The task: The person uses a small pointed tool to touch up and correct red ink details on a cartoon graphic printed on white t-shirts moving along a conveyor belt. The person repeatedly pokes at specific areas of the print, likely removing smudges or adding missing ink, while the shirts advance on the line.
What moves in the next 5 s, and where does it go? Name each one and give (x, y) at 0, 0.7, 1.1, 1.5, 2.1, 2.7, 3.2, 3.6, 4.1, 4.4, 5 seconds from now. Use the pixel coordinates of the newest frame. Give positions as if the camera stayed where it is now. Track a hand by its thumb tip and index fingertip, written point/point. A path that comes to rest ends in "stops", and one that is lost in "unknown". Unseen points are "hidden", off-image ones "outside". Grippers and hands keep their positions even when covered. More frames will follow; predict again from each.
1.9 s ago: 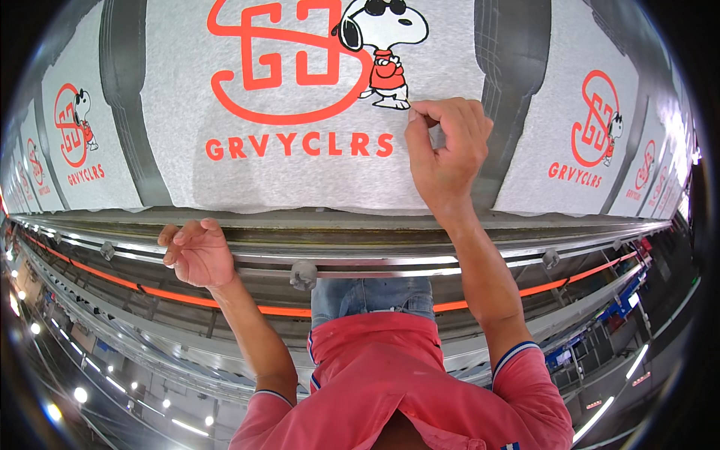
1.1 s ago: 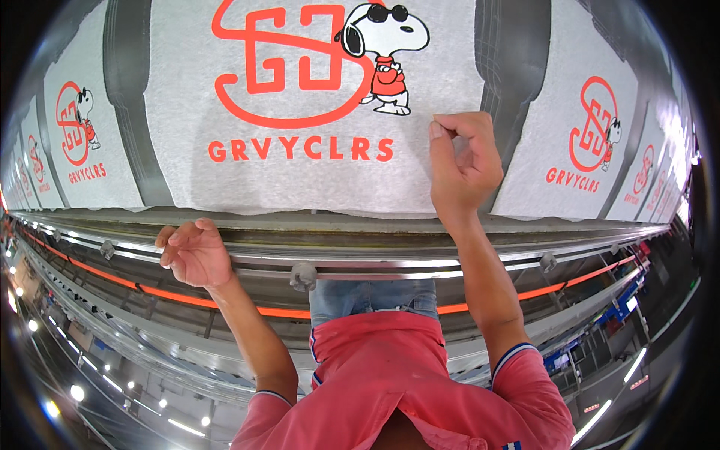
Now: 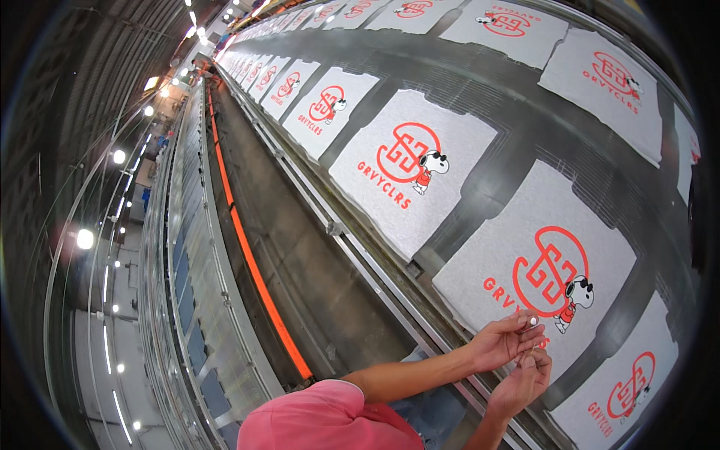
thin wooden toothpick: (533, 345) (531, 334) (543, 337) (543, 334) (563, 328) (561, 325) (561, 326) (561, 326) (561, 327) (564, 329) hidden
left hand: (522, 319)/(530, 314) (528, 310)/(539, 301) (536, 319)/(547, 310) (534, 319)/(545, 310) (401, 279)/(407, 262) (397, 283)/(404, 267) (399, 284)/(406, 269) (396, 283)/(404, 268) (394, 285)/(402, 269) (398, 285)/(406, 270) (447, 278)/(457, 270)
right hand: (531, 358)/(529, 357) (530, 348)/(533, 343) (540, 350)/(543, 346) (541, 346)/(544, 341) (562, 336)/(565, 335) (560, 335)/(563, 333) (560, 335)/(563, 332) (560, 336)/(563, 334) (559, 336)/(562, 334) (562, 338)/(565, 336) (591, 336)/(595, 325)

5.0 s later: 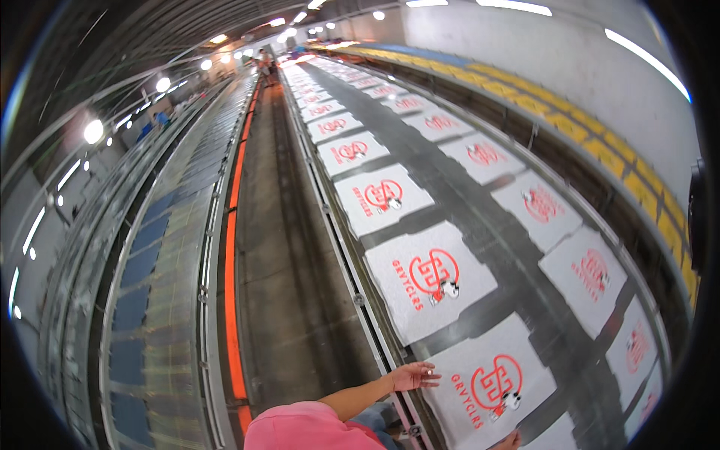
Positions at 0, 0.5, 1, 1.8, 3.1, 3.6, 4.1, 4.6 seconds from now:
left hand: (424, 369)/(433, 366) (399, 376)/(411, 370) (302, 370)/(313, 362) (261, 353)/(266, 346) (331, 425)/(342, 415) (325, 417)/(338, 411) (314, 409)/(327, 402) (307, 405)/(314, 394)
right hand: (510, 435)/(514, 430) (501, 428)/(506, 413) (466, 389)/(462, 393) (411, 396)/(406, 402) outside outside (463, 448)/outside (451, 442)/(446, 447)

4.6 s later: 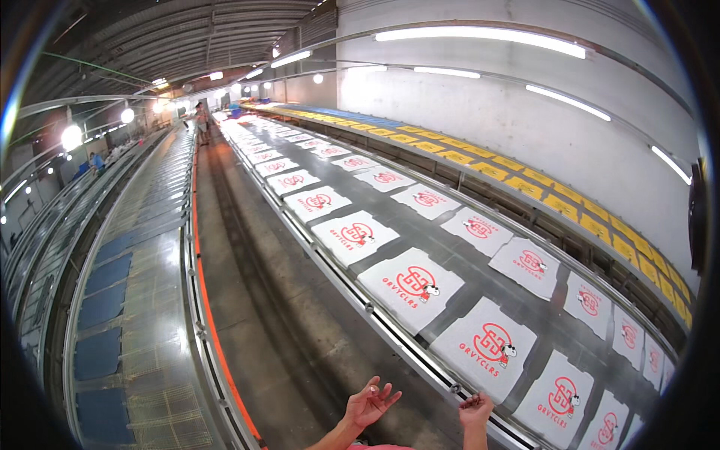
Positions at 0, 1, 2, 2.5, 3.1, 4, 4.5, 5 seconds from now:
thin wooden toothpick: hidden hidden hidden (581, 400) (582, 411) (575, 429) (564, 429) (564, 429)
left hand: (375, 387)/(379, 375) (384, 388)/(391, 376) (534, 402)/(538, 397) (573, 396)/(573, 396) (574, 408)/(574, 408) (534, 415)/(533, 405) (522, 413)/(523, 406) (524, 412)/(525, 407)
right hand: (485, 394)/(483, 398) (490, 396)/(487, 400) (562, 417)/(560, 418) (583, 404)/(582, 404) (583, 415)/(583, 415) (575, 431)/(576, 430) (564, 433)/(567, 431) (564, 433)/(567, 430)

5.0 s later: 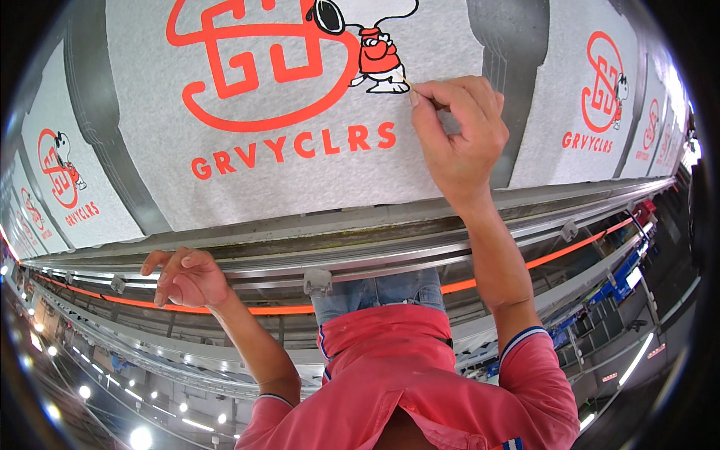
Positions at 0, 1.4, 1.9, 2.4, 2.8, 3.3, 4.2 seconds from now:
thin wooden toothpick: (408, 85) (464, 97) (614, 152) (605, 125) (604, 124) (604, 126) (628, 152)
left hand: (154, 288)/(145, 273) (160, 286)/(145, 264) (437, 251)/(442, 219) (475, 262)/(482, 246) (477, 258)/(486, 248) (478, 260)/(489, 250) (539, 234)/(540, 207)
right hand: (423, 97)/(425, 96) (467, 112)/(475, 106) (611, 157)/(616, 155) (605, 132)/(610, 131) (604, 132)/(610, 132) (604, 132)/(610, 133) (627, 161)/(628, 159)

